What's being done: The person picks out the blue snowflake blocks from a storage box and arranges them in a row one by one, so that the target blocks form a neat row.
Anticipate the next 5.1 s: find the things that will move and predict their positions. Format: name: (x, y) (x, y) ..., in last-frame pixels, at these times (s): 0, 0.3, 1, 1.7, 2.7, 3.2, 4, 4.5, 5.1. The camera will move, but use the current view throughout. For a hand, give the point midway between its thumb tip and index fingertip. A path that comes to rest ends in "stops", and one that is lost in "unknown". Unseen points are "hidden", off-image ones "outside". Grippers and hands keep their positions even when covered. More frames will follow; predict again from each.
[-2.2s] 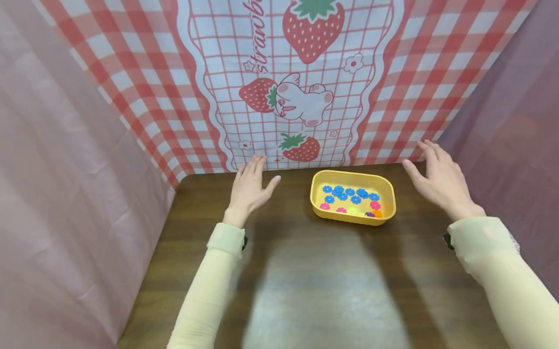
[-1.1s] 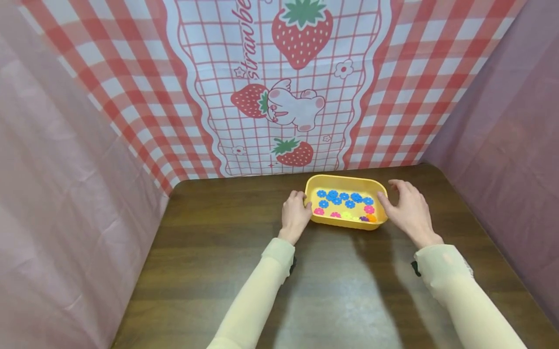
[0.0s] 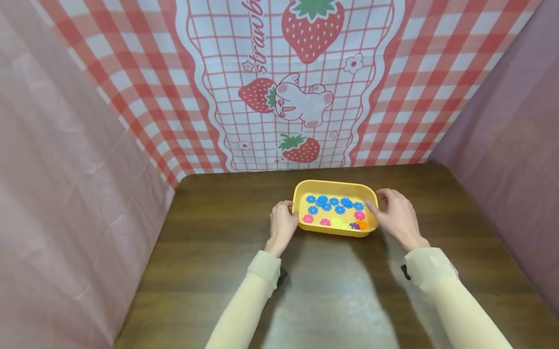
yellow plastic storage box: (335, 207) (327, 214) (310, 229) (302, 241) stops
blue snowflake block: (346, 202) (337, 207) (320, 219) (312, 228) (310, 231) (310, 232) (318, 225) (339, 220) (357, 224)
blue snowflake block: (348, 205) (340, 210) (323, 222) hidden hidden hidden (313, 235) stops
blue snowflake block: (340, 209) (332, 215) (317, 229) (309, 239) (305, 242) stops
left hand: (300, 207) (291, 214) (275, 235) (267, 251) (264, 257) stops
right hand: (376, 199) (366, 201) (334, 214) (320, 222) (313, 230) (314, 232) (321, 226) (342, 222) (360, 225)

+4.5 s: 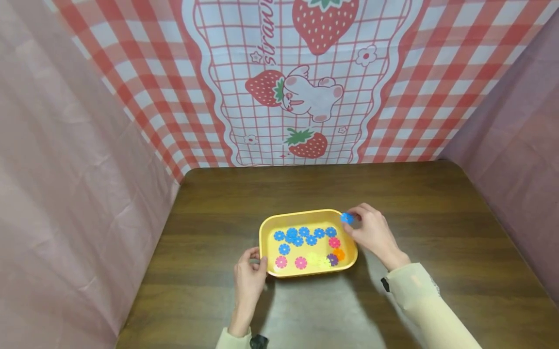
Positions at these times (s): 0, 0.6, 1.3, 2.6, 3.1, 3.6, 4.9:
blue snowflake block: (347, 218) (365, 223) (362, 234) stops
right hand: (349, 220) (368, 224) (366, 234) (365, 236) (367, 232) (364, 220) (324, 227)

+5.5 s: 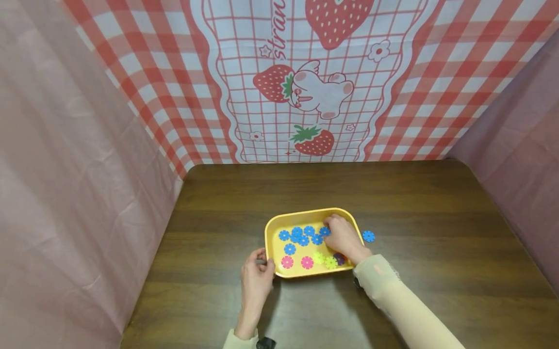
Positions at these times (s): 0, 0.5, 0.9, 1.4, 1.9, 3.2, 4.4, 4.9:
blue snowflake block: (325, 232) (325, 231) (324, 232) (323, 233) (324, 229) (373, 214) (386, 231) (383, 234)
right hand: (330, 230) (327, 229) (326, 230) (325, 231) (327, 227) (373, 214) (388, 230) (385, 233)

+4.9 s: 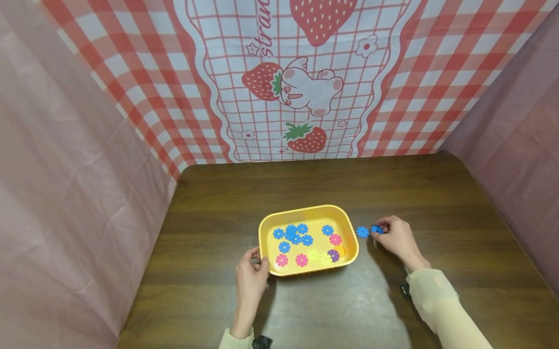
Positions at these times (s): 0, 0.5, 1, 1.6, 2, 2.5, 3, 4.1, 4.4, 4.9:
right hand: (379, 229) (378, 229) (377, 229) (378, 228) (379, 221) (363, 213) (341, 214) (312, 230) (310, 234) (309, 237)

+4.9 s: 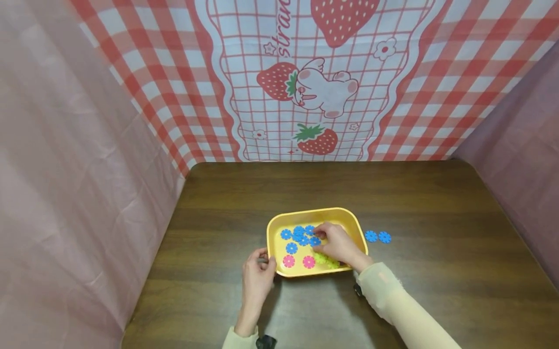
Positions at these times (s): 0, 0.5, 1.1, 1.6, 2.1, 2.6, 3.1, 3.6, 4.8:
blue snowflake block: (314, 242) (314, 243) (314, 241) (314, 233) (317, 232) (328, 227) (342, 225) (361, 221) (399, 229)
right hand: (317, 240) (315, 242) (315, 239) (317, 233) (319, 232) (329, 228) (344, 225) (364, 221) (401, 227)

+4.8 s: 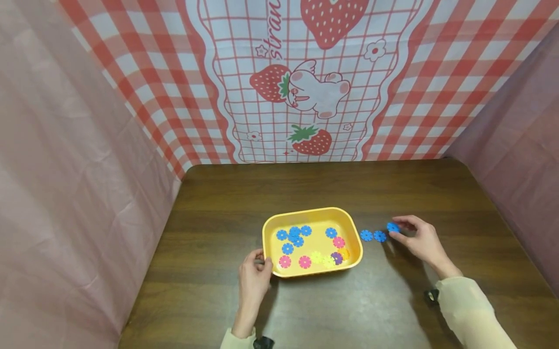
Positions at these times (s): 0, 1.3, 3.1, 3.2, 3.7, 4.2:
right hand: (395, 226) (395, 234) (396, 224) (394, 222) (368, 216) (340, 220)

